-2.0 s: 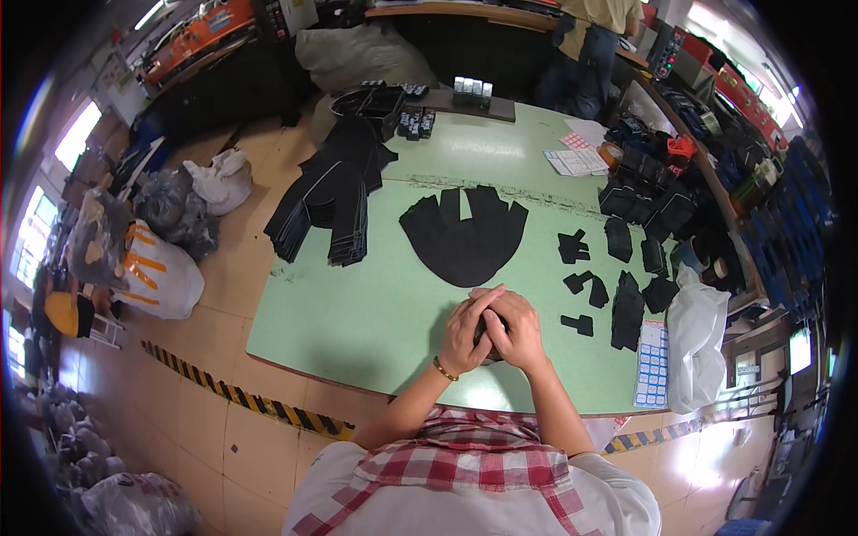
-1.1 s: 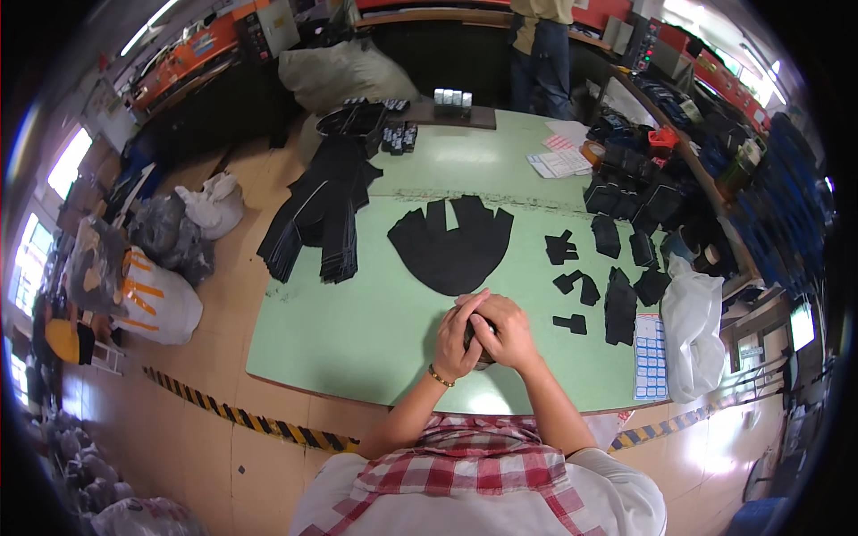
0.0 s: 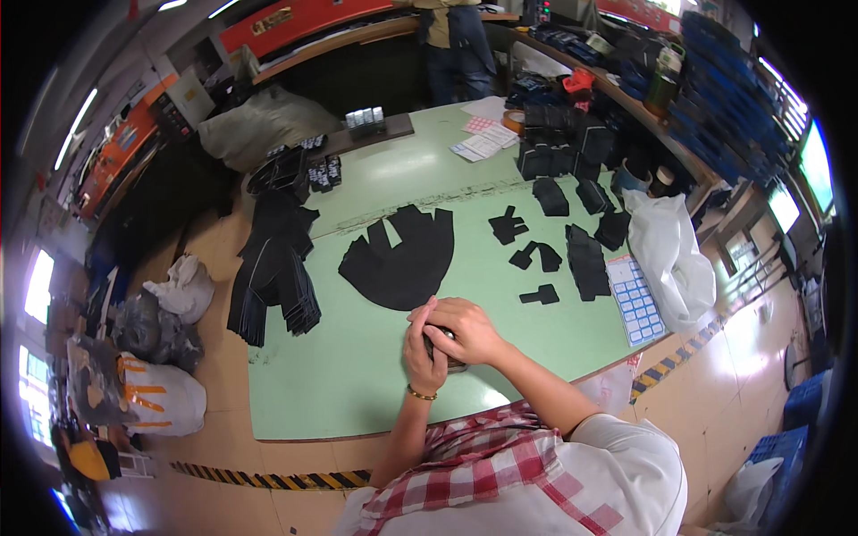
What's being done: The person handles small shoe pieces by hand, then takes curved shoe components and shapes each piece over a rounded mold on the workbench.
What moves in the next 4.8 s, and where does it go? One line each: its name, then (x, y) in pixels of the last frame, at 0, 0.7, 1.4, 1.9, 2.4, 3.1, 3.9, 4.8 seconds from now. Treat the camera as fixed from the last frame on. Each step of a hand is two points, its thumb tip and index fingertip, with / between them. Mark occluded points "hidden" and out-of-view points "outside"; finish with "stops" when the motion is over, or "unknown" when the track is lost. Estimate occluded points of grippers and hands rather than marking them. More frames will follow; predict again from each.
left hand: (438, 336)/(426, 308) (439, 336)/(425, 308) (359, 345)/(319, 306) unknown
right hand: (430, 331)/(422, 320) (429, 333)/(420, 323) (433, 326)/(427, 305) (434, 320)/(427, 310) (429, 326)/(425, 315) (425, 339)/(419, 283) (421, 345)/(415, 311) (423, 345)/(418, 312)

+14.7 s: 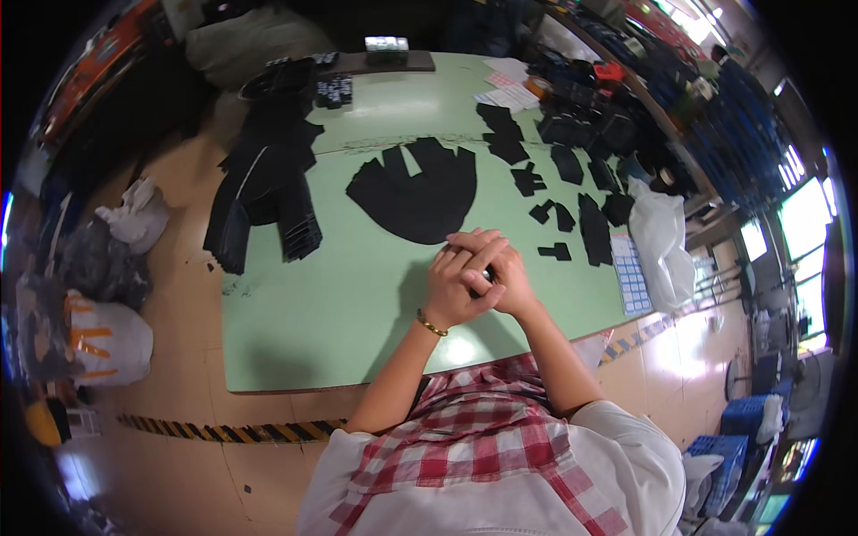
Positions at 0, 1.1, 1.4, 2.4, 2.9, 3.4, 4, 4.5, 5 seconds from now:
left hand: (506, 288)/(501, 242) (467, 235)/(462, 194) (466, 240)/(462, 198) (467, 237)/(451, 198) (491, 241)/(482, 203) (440, 228)/(428, 206) (509, 228)/(502, 196) (495, 266)/(474, 227) (501, 269)/(488, 227)
right hand: (461, 278)/(457, 241) (425, 225)/(427, 202) (423, 230)/(423, 205) (423, 226)/(413, 207) (457, 222)/(441, 203) (397, 235)/(379, 204) (378, 260)/(355, 243) (444, 266)/(449, 248) (461, 267)/(456, 236)

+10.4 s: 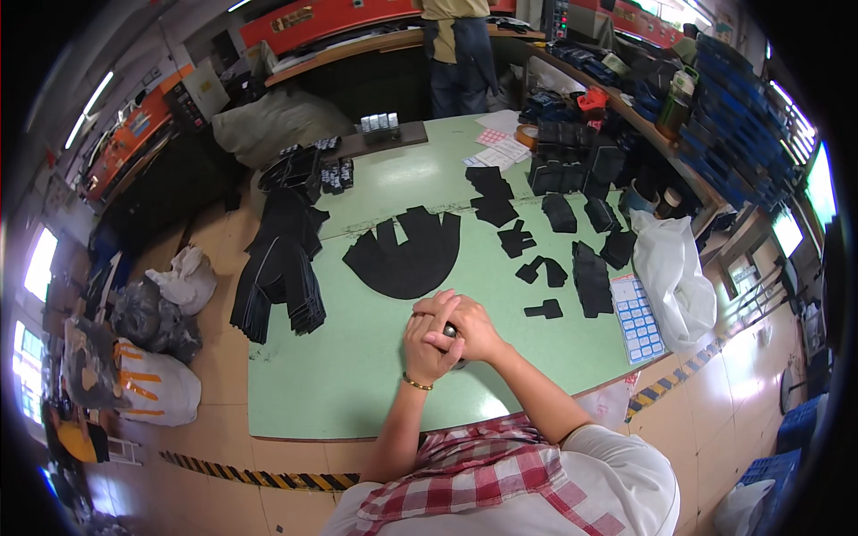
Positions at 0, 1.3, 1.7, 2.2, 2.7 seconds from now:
left hand: (464, 339)/(453, 299) (466, 336)/(453, 299) (481, 327)/(472, 291) (468, 343)/(459, 305) (468, 340)/(455, 300)
right hand: (424, 340)/(422, 312) (422, 339)/(422, 317) (441, 318)/(435, 296) (426, 337)/(422, 311) (426, 341)/(424, 313)

